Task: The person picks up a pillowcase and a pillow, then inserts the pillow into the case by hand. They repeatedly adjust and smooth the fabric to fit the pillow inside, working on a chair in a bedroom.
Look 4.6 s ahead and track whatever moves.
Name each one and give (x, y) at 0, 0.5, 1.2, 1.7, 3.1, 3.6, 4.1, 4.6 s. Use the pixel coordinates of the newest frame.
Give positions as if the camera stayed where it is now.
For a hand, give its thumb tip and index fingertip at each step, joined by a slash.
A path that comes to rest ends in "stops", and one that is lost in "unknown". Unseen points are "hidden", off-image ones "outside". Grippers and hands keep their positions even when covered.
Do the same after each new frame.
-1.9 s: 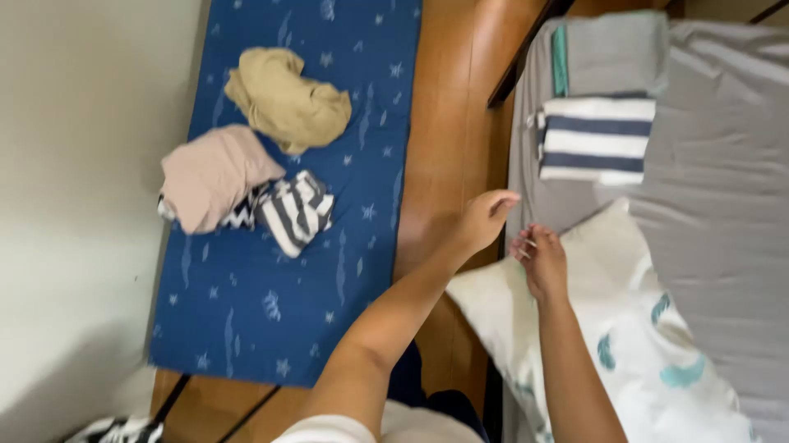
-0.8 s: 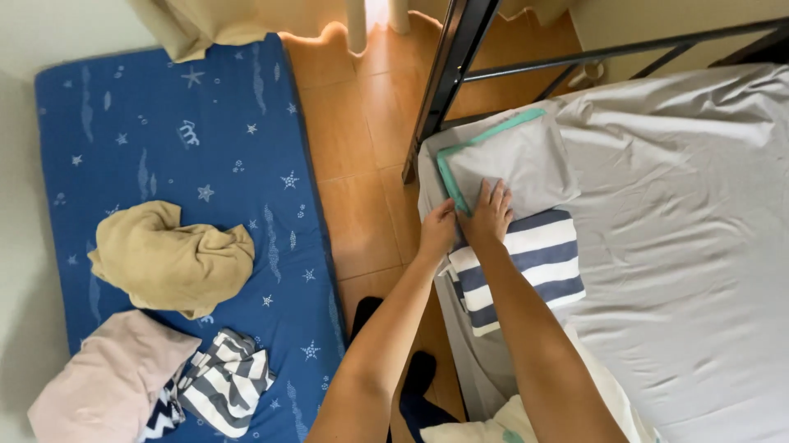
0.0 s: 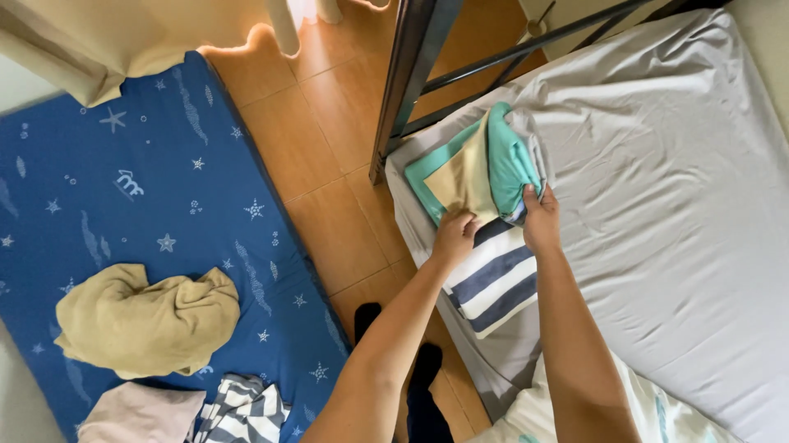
pale yellow pillowcase: (464, 180) (378, 267) (423, 411) outside outside outside outside outside
folded gray and teal linens: (518, 160) (470, 170) (468, 194) stops
left hand: (479, 224)/(476, 224) (358, 272)/(369, 265) outside outside outside outside outside outside
right hand: (528, 185)/(523, 176) (447, 212)/(448, 199) (455, 388)/(436, 374) outside outside outside outside outside

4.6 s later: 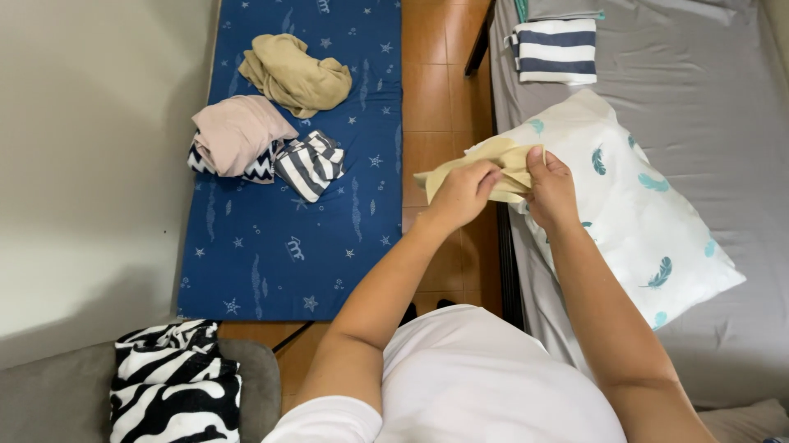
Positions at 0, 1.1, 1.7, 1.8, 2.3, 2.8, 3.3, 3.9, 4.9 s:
pale yellow pillowcase: (491, 169) (478, 202) (475, 172) (477, 166) (424, 152) (456, 146) (455, 140) (453, 144) (337, 232)
white pillow with teal feather print: (614, 207) (614, 207) (614, 207) (614, 207) (614, 207) (614, 207) (614, 207) (614, 207) (523, 223)
left hand: (499, 176)/(498, 173) (459, 145)/(468, 154) (443, 125)/(451, 130) (453, 116)/(463, 117) (363, 56)/(366, 46) (377, 83)/(388, 72) (461, 76)/(470, 69) (439, 108)/(444, 109) (315, 200)/(313, 182)
right hand: (537, 146)/(519, 153) (522, 161)/(517, 160) (548, 154)/(552, 153) (532, 152)/(536, 153) (462, 219)/(465, 215) (517, 178)/(505, 161) (527, 188)/(528, 180) (577, 182)/(628, 174) (590, 135)/(580, 122)

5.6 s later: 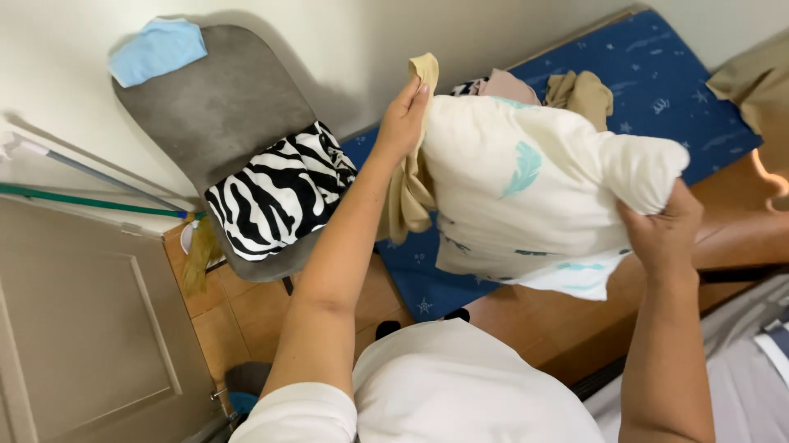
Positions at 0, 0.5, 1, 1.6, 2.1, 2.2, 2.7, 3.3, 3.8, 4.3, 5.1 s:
pale yellow pillowcase: (411, 172) (428, 96) (443, 99) (281, 205) (63, 241) outside (19, 214) (54, 170) (92, 127) (120, 147) (160, 169)
white pillow with teal feather print: (536, 197) (526, 196) (448, 180) (412, 222) (300, 217) (278, 208) (254, 174) (236, 144) (300, 141) (241, 111) (246, 110)
left hand: (425, 88)/(423, 78) (532, 85)/(542, 68) (543, 120)/(565, 104) (347, 113)/(346, 78) (101, 159)/(67, 133) (27, 158)/outside (44, 143)/(29, 129) (92, 124)/(94, 117) (161, 128)/(174, 120) (166, 148)/(177, 136) (159, 124)/(166, 127)
right hand: (618, 190)/(631, 173) (547, 145)/(558, 122) (473, 143)/(475, 120) (374, 137)/(387, 100) (317, 195)/(311, 168) (281, 180)/(275, 155) (246, 144)/(239, 127) (150, 166)/(138, 138) (191, 136)/(187, 134) (162, 108)/(181, 121) (191, 113)/(187, 119)

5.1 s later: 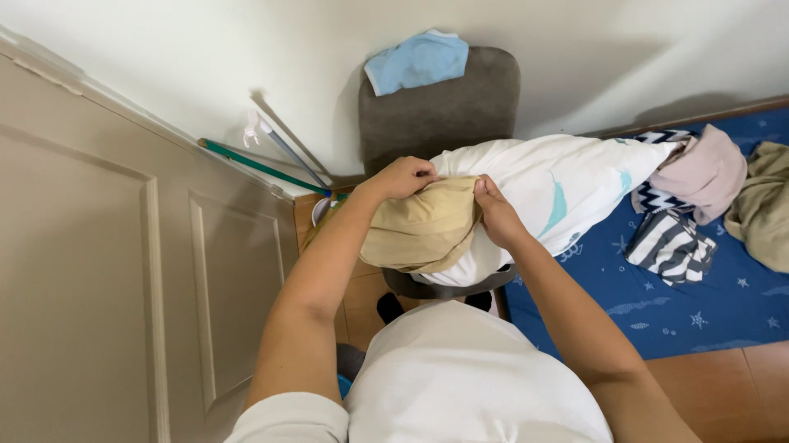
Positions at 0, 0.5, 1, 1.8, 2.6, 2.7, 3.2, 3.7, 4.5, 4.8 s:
pale yellow pillowcase: (422, 224) (409, 192) (419, 170) (411, 166) (385, 193) (384, 190) (390, 179) (404, 174) (409, 169) (403, 173)
white pillow with teal feather print: (542, 194) (549, 227) (547, 199) (542, 190) (513, 241) (512, 238) (507, 237) (500, 245) (511, 235) (514, 235)
left hand: (434, 180)/(436, 183) (485, 177)/(489, 174) (442, 212)/(436, 200) (455, 209)/(447, 175) (438, 188)/(437, 177) (436, 188)/(436, 176) (439, 209)/(448, 197) (388, 231)/(383, 223) (409, 225)/(414, 207) (422, 223)/(422, 211)
right hand: (478, 181)/(464, 182) (484, 186)/(462, 182) (497, 160)/(477, 156) (478, 204)/(480, 181) (462, 195)/(462, 179) (456, 197)/(450, 186) (458, 187)/(450, 180) (473, 174)/(465, 168) (420, 277)/(445, 238) (463, 247)/(463, 231)

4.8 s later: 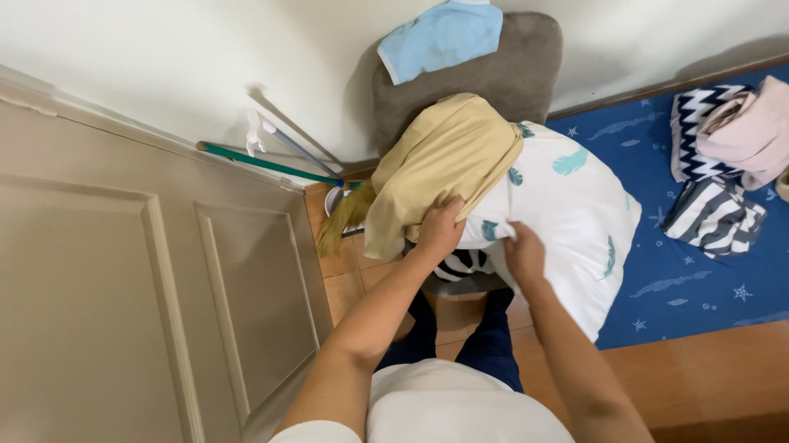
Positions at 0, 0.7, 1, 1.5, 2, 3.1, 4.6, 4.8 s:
pale yellow pillowcase: (441, 166) (436, 179) (428, 174) (441, 165) (441, 177) (484, 156) (479, 135) (482, 129)
white pillow with teal feather print: (555, 221) (601, 234) (583, 214) (595, 224) (611, 219) (616, 216) (613, 184) (607, 180)
left hand: (464, 219)/(464, 205) (484, 188)/(480, 180) (468, 177)/(465, 170) (482, 179)/(475, 169) (512, 168)/(505, 174) (463, 181)/(437, 158) (515, 189)/(509, 188) (540, 208)/(525, 191)
right hand: (505, 238)/(505, 222) (579, 164)/(578, 146) (553, 168)/(548, 155) (510, 188)/(519, 173) (523, 179)/(518, 175) (545, 169)/(538, 163) (536, 218)/(555, 181) (557, 181)/(565, 166)

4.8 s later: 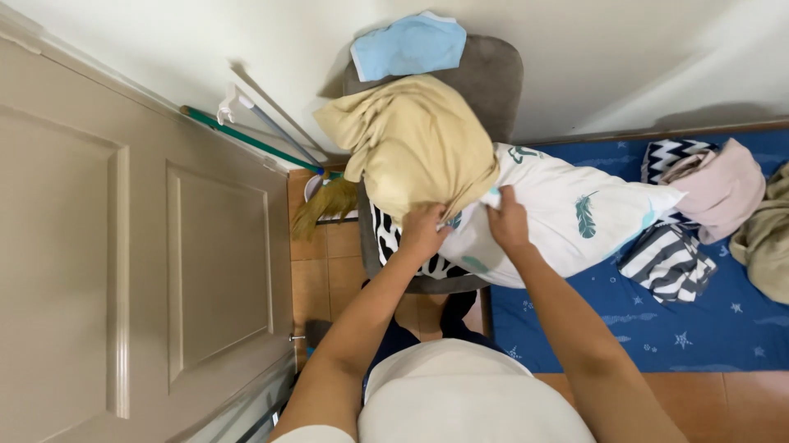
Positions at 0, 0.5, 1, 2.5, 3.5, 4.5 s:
pale yellow pillowcase: (413, 145) (420, 156) (416, 151) (378, 180) (397, 172) (396, 161)
white pillow with teal feather print: (540, 212) (550, 217) (499, 238) (503, 240) (518, 260) (508, 246)
left hand: (457, 228)/(446, 210) (489, 210)/(495, 189) (461, 218)/(474, 198) (452, 181)/(461, 182) (487, 197)/(495, 196) (423, 196)/(409, 179)
right hand: (486, 205)/(495, 192) (515, 167)/(524, 165) (502, 172)/(505, 163) (459, 211)/(459, 202) (474, 233)/(474, 221) (490, 213)/(495, 198)

